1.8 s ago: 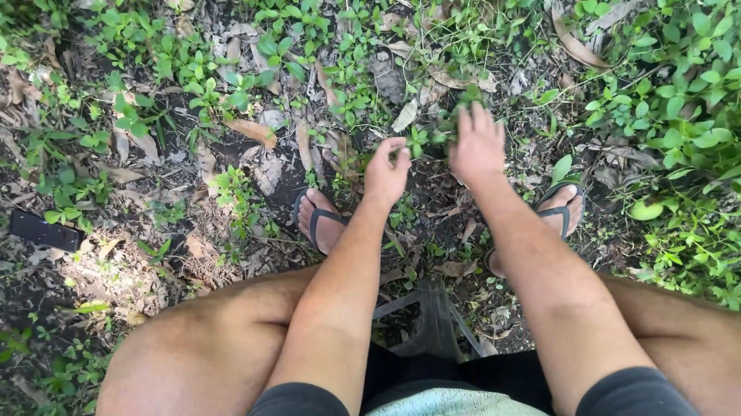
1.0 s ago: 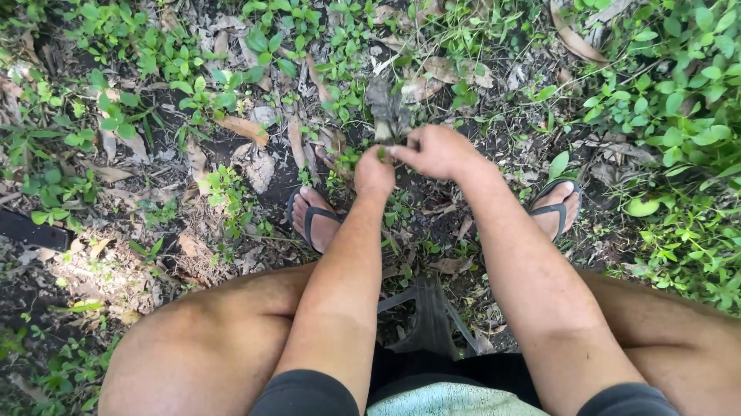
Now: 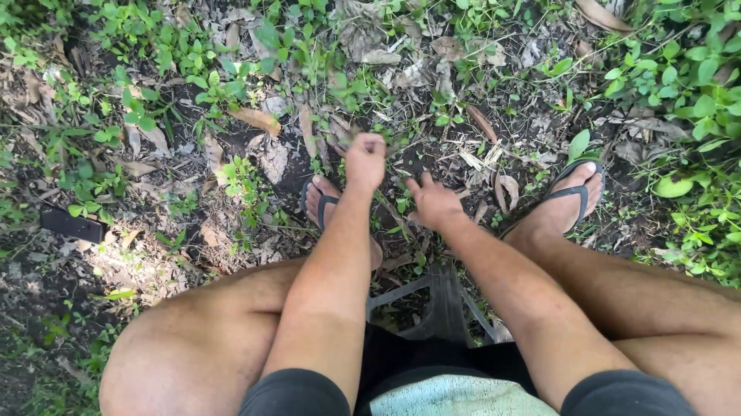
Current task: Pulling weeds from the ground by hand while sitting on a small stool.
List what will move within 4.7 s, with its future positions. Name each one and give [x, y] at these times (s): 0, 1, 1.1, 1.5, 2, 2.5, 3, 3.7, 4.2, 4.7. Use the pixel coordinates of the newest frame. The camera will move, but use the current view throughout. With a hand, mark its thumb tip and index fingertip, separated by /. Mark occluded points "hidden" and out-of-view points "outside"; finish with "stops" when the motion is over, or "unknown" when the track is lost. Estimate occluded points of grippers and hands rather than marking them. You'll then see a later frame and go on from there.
small green weed sprig: [403, 203] [405, 193] [405, 183] [463, 74] hidden hidden hidden hidden hidden hidden
left hand: [385, 145]/[381, 141] [392, 152]/[370, 137] [389, 153]/[370, 141] [375, 135]/[373, 141] [392, 153]/[380, 137] [382, 160]/[374, 164] [387, 161]/[374, 171] [394, 197]/[385, 201] [401, 103]/[392, 93] [376, 121]/[370, 111]
right hand: [410, 218]/[411, 186] [412, 197]/[418, 196] [408, 190]/[418, 192] [441, 83]/[445, 74] [422, 142]/[418, 138] [430, 175]/[429, 176] [401, 228]/[400, 209] [417, 190]/[410, 185] [441, 167]/[443, 165] [434, 158]/[434, 158]

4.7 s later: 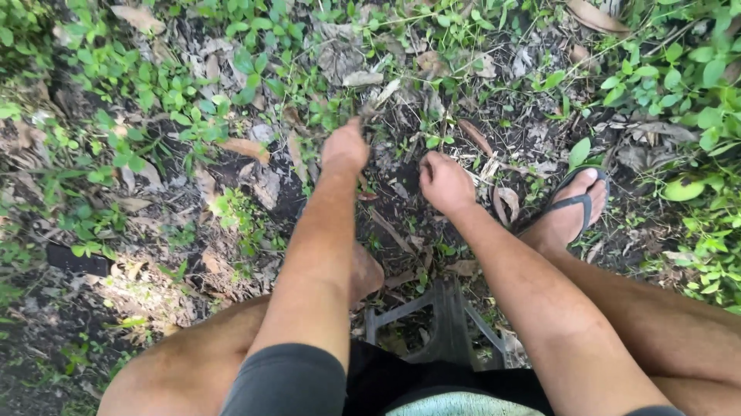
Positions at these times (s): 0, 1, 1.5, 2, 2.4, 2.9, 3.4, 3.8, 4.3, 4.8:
small tuft of green weeds: [318, 95] [306, 82] [284, 86] hidden hidden hidden hidden hidden hidden hidden
left hand: [360, 137]/[354, 125] [353, 115]/[338, 93] [288, 103]/[283, 110] [358, 104]/[348, 89] [348, 108]/[342, 106] [314, 80]/[312, 97] [338, 125]/[332, 127] [294, 149]/[290, 153] [299, 187]/[276, 176] [551, 287]/[534, 251]
right hand: [422, 171]/[422, 170] [418, 178]/[418, 177] [416, 175]/[416, 174] [414, 174]/[413, 173] [413, 171]/[412, 171] [414, 168]/[405, 166] [412, 169]/[411, 168] [426, 171]/[426, 170] [441, 207]/[447, 198] [497, 254]/[497, 239]

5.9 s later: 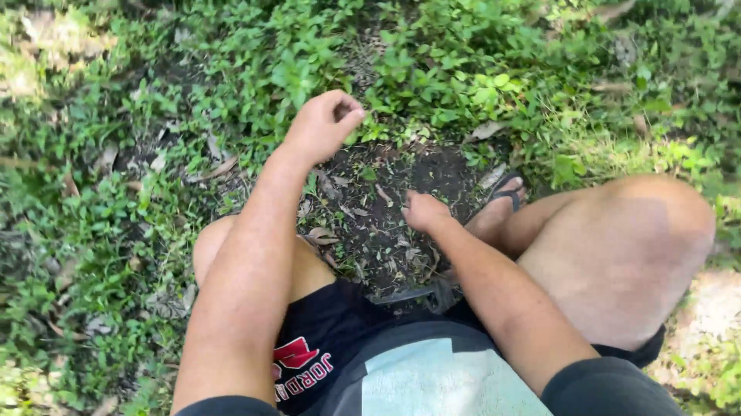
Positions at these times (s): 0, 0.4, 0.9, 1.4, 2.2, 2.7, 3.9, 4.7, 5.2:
handful of leafy weeds and dry leaves: hidden hidden [491, 86] [491, 86] [491, 86] [491, 86] [458, 87] [411, 137] [431, 119]
left hand: [363, 117]/[360, 115] [361, 123]/[347, 129] [405, 130]/[401, 137] [404, 151]/[405, 156] [413, 149]/[415, 153] [420, 146]/[421, 152] [414, 142]/[417, 147] [403, 129]/[403, 137] [401, 130]/[403, 134]
right hand: [404, 211]/[410, 205] [412, 191]/[415, 191] [441, 177]/[443, 176] [482, 163]/[485, 145] [590, 117]/[612, 99] [494, 169]/[496, 175] [459, 112]/[466, 111] [408, 180]/[410, 186] [453, 121]/[452, 117]

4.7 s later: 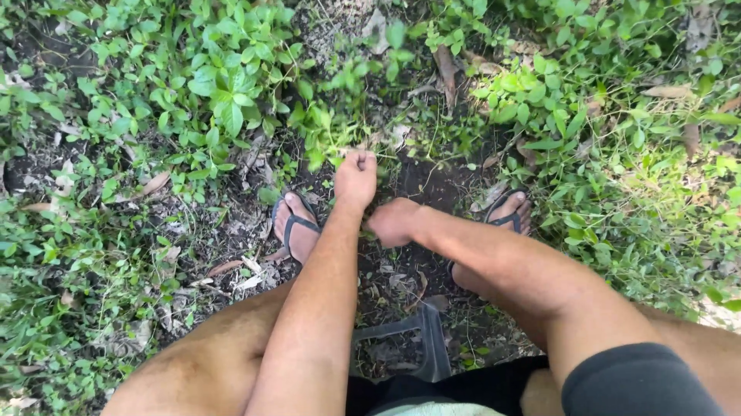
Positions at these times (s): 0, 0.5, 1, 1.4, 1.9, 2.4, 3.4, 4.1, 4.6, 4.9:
handful of leafy weeds and dry leaves: [388, 173] [415, 142] [495, 94] [506, 112] [589, 151] hidden hidden hidden hidden hidden
bunch of green weed stems: hidden hidden hidden hidden hidden hidden [407, 149] [479, 128] [401, 178] [425, 126]
left hand: [378, 160]/[378, 167] [375, 164]/[378, 165] [380, 162]/[385, 164] [385, 166]/[388, 168] [393, 169]/[396, 173] [398, 165]/[402, 169] [383, 159]/[388, 160] [388, 164]/[394, 167] [379, 154]/[385, 154] [377, 145]/[381, 144]
right hand: [384, 223]/[387, 226] [444, 142]/[443, 132] [479, 116]/[482, 110] [489, 140]/[493, 145] [632, 167]/[654, 154] unknown

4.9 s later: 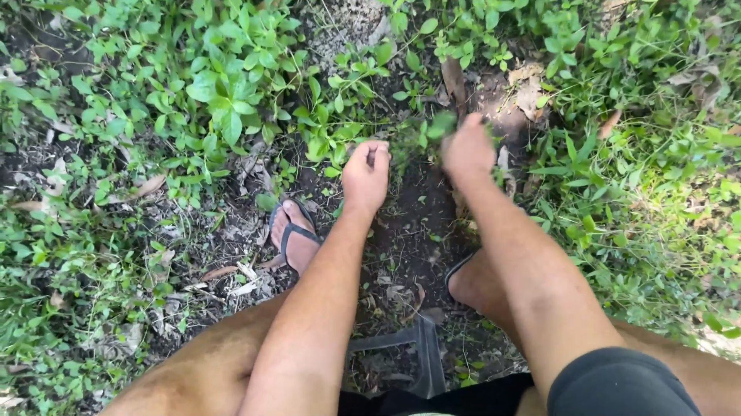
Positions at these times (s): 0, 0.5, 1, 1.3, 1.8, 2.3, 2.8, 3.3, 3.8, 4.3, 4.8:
bunch of green weed stems: [433, 131] [441, 150] [445, 152] [440, 154] [384, 175] [424, 125] [426, 145] [432, 136] [424, 148] [427, 113] [417, 124]
leafy weed sprigs: hidden [380, 115] [377, 138] [371, 178] [352, 243] [357, 178] [360, 170] [356, 176] [363, 171] [356, 166] [360, 162]
left hand: [384, 150]/[388, 149] [406, 139]/[387, 122] [385, 155]/[382, 159] [374, 212]/[367, 216] [363, 261]/[360, 264] [370, 193]/[368, 201] [377, 187]/[375, 199] [359, 192]/[357, 201] [375, 185]/[375, 200] [363, 183]/[363, 198] [375, 178]/[369, 195]
right hand: [449, 146]/[466, 134] [447, 159]/[457, 162] [465, 134]/[490, 127] [475, 141]/[485, 133] [388, 213]/[389, 212] [412, 148]/[405, 126] [416, 170]/[419, 163] [419, 164]/[423, 151] [423, 179]/[426, 181] [425, 126]/[428, 122] [433, 140]/[435, 139]

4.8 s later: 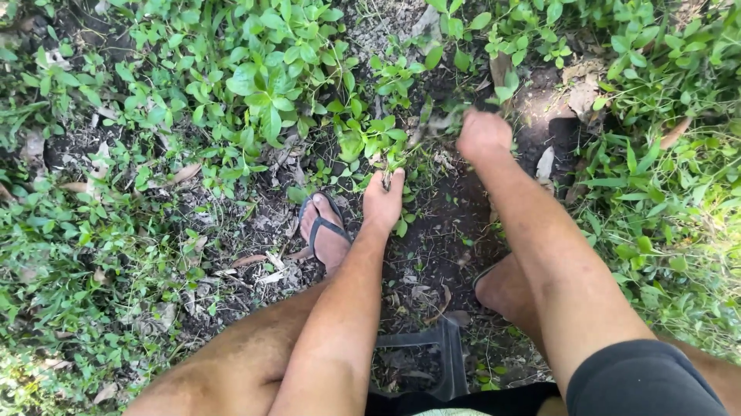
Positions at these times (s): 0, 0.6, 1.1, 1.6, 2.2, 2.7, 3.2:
bunch of green weed stems: [452, 118] [420, 197] [672, 247] outside hidden hidden hidden
leafy weed sprigs: [390, 157] [409, 203] hidden hidden hidden hidden hidden
large tangle of weeds: hidden [726, 244] [726, 244] [726, 244] [655, 246] [661, 198] [657, 298]
left hand: [405, 174]/[397, 192] [433, 241]/[428, 222] [486, 239]/[487, 221] [466, 284]/[453, 278] [450, 255]/[453, 253] [423, 235]/[424, 226] [439, 254]/[437, 240]
right hand: [468, 136]/[470, 135] [416, 209]/[415, 206] [720, 254]/outside outside [563, 237]/[572, 203] [655, 233]/[639, 179] [703, 399]/[711, 400]

